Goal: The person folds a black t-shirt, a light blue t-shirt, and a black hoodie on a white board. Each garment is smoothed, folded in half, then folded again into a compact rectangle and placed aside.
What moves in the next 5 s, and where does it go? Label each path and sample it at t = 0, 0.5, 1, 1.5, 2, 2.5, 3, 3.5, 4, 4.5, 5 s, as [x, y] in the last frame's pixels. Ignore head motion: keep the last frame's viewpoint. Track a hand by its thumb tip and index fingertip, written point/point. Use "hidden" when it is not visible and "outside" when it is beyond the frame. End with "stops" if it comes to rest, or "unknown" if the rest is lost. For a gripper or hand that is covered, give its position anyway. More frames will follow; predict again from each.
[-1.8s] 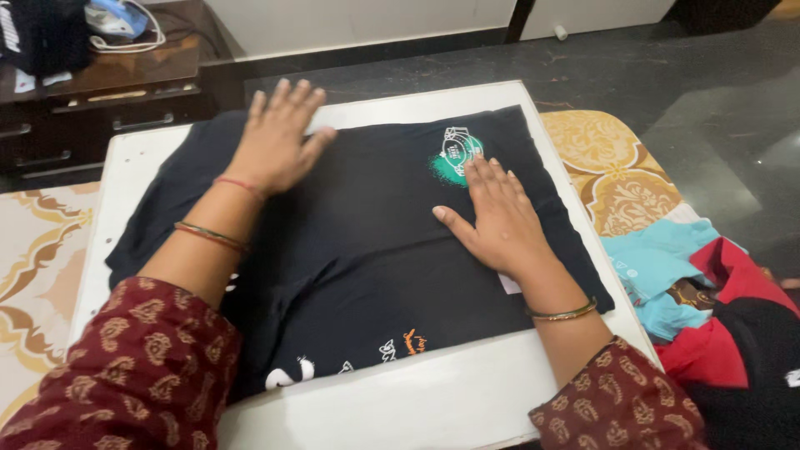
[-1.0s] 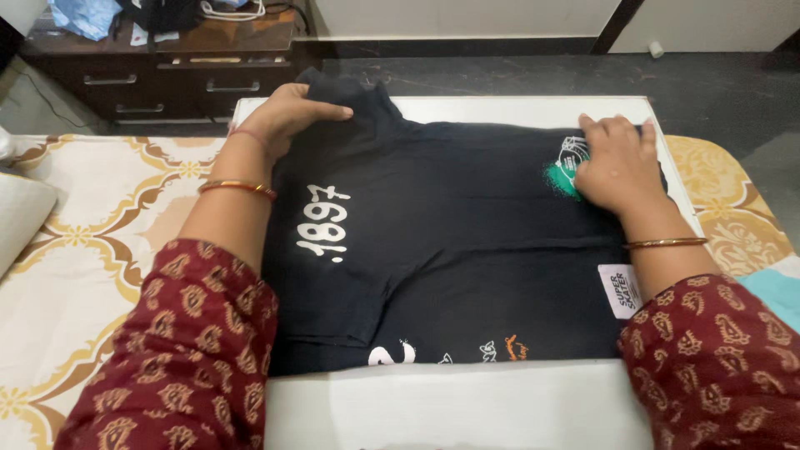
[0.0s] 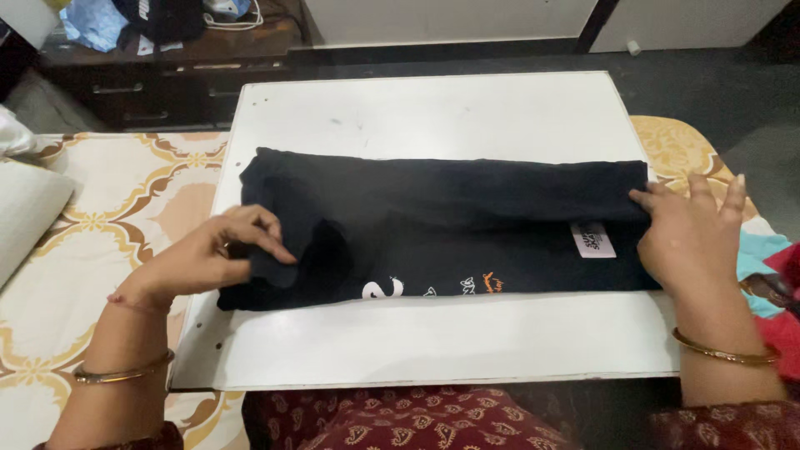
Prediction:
black printed t-shirt: [438, 228] [480, 247] [452, 239] [445, 248] [425, 239] [413, 238] [452, 241] [458, 238] [462, 241] [460, 245] [454, 244]
left hand: [251, 272]/[285, 255] [340, 179]/[338, 154] [377, 201]/[366, 152] [456, 187]/[450, 151] [486, 231]/[458, 155] [490, 237]/[458, 156] [381, 201]/[365, 163] [255, 209]/[297, 216] [259, 171]/[281, 178] [287, 193]/[292, 184] [353, 211]/[348, 173]
right hand: [662, 228]/[644, 195] [421, 204]/[429, 169] [400, 224]/[425, 166] [465, 200]/[469, 174] [575, 184]/[625, 154] [572, 193]/[601, 162] [440, 214]/[458, 175] [407, 279]/[371, 258] [380, 187]/[387, 183] [379, 193]/[389, 169] [358, 227]/[356, 191]

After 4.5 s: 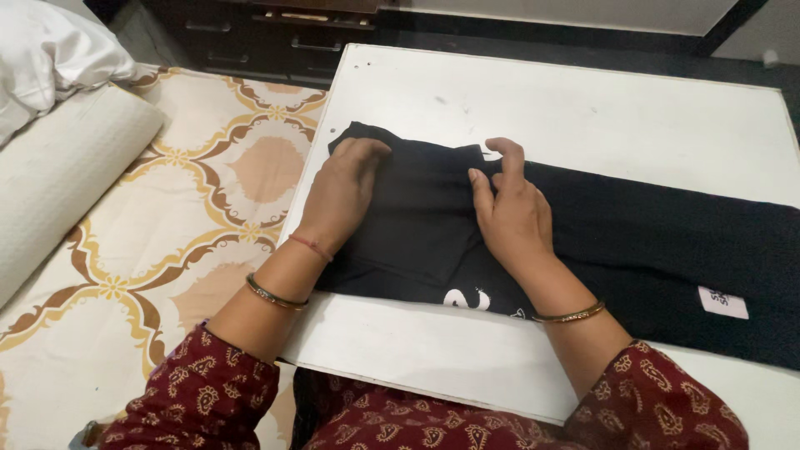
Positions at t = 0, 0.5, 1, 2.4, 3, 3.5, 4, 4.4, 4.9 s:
black printed t-shirt: [556, 244] [547, 241] [527, 229] [493, 203] [503, 215] [430, 218] [433, 214] [431, 206] [427, 195]
left hand: [378, 156]/[384, 147] [443, 186]/[444, 145] [466, 189]/[446, 132] [558, 197]/[537, 139] [514, 171]/[508, 135] [406, 160]/[403, 138] [425, 165]/[406, 115] [419, 182]/[379, 130] [435, 200]/[406, 146]
right hand: [476, 172]/[491, 148] [445, 204]/[449, 166] [477, 216]/[510, 168] [721, 209]/[783, 196] [681, 132]/[669, 115] [477, 144]/[476, 118] [458, 189]/[471, 144] [507, 181]/[543, 146] [467, 216]/[493, 167]

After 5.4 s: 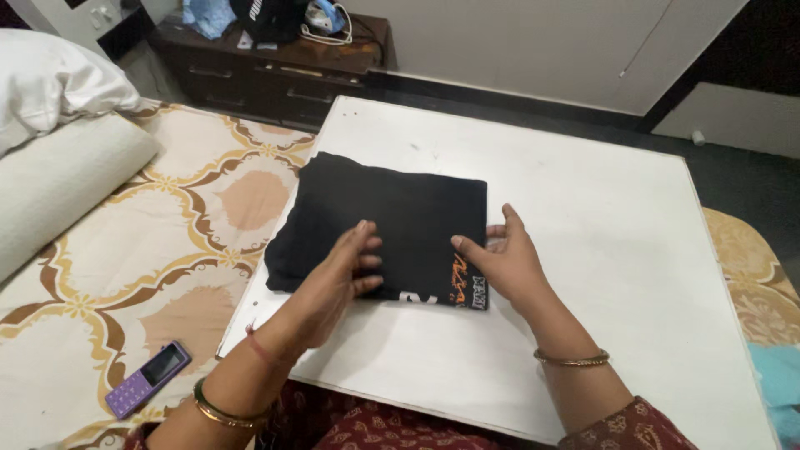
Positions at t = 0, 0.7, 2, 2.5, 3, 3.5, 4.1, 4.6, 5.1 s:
black printed t-shirt: [388, 231] [261, 193] stops
light blue t-shirt: [775, 387] [775, 387] [775, 387] [775, 387] [775, 387] outside outside outside hidden
left hand: [356, 227]/[372, 227] [161, 206]/[205, 188] [494, 141]/[491, 105] [715, 281]/[734, 246] [777, 360]/[787, 354] [755, 354]/[775, 330] outside outside outside
right hand: [460, 237]/[501, 209] [308, 304]/[274, 250] [460, 231]/[479, 177] [679, 301]/[723, 273] [732, 340]/[720, 324] [745, 336]/[768, 327] outside outside [738, 358]/outside

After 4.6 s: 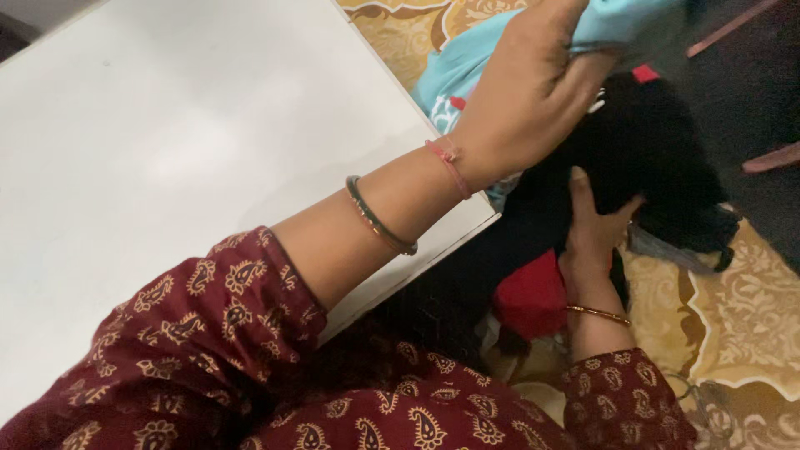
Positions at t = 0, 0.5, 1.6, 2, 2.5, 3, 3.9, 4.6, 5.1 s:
light blue t-shirt: [562, 44] outside [279, 177] [250, 188] [304, 155] [219, 127] [165, 151] [189, 196] [194, 204]
black and red hoodie: [612, 169] [654, 138] [521, 95] stops
left hand: [599, 53]/[612, 1] outside [208, 178]/[137, 151] [101, 193]/[101, 166] [210, 236]/[180, 189] [31, 203]/[14, 160] [229, 237]/[208, 206] [113, 125]/[97, 96] [203, 194]/[200, 166]
right hand: [575, 176]/[637, 183] [482, 129]/[536, 59] [308, 184]/[316, 80] [327, 45]/[327, 9] [392, 56]/outside [376, 135]/[400, 42] [452, 66]/[469, 31] [373, 253]/[378, 150] [371, 156]/[366, 144]

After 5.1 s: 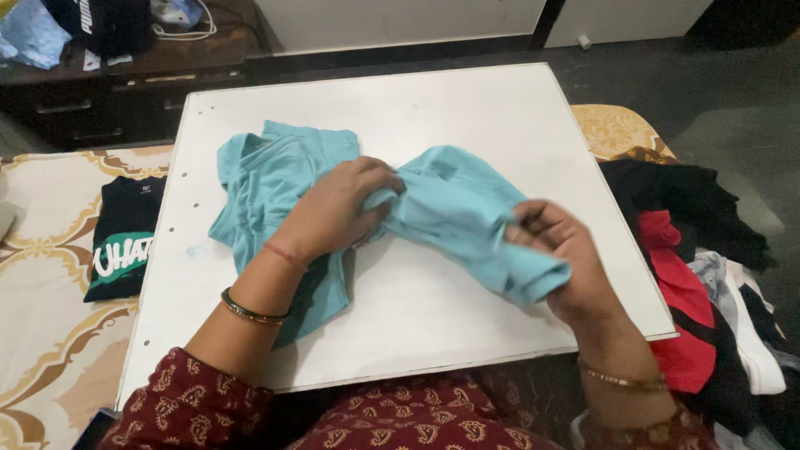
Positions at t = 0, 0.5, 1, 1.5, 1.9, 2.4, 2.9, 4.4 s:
light blue t-shirt: [375, 212] [369, 208] [371, 193] [420, 71] [384, 77] [408, 12] [364, 176] [384, 213]
left hand: [391, 209]/[399, 190] [368, 203]/[373, 179] [352, 237]/[356, 147] outside outside [153, 2]/outside [266, 207]/[261, 178] [343, 174]/[312, 131]
right hand: [513, 232]/[510, 222] [525, 209]/[521, 231] [570, 97]/[577, 95] outside/[724, 1] outside [707, 71]/[711, 66] [526, 180]/[557, 141] [386, 218]/[421, 165]

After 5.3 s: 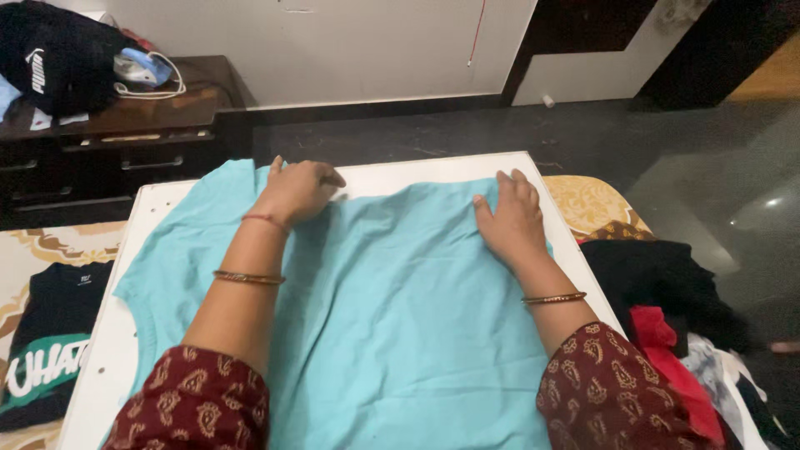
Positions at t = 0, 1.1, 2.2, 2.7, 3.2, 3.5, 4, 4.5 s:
light blue t-shirt: [388, 306] [390, 289] [373, 318] [385, 318] [381, 309] [378, 317] [372, 293] [375, 292]
left hand: [328, 188]/[341, 185] [295, 158]/[285, 156] [176, 214]/[156, 219] [280, 188]/[278, 167] [282, 173]/[268, 159] [352, 252]/[339, 215] [381, 276]/[353, 224] [383, 274]/[353, 222]
right hand: [477, 202]/[502, 175] [537, 149]/[542, 131] [342, 280]/[368, 220] [339, 281]/[368, 219] [337, 280]/[366, 214] [379, 268]/[402, 215] [551, 257]/[569, 248] [565, 243]/[583, 245]

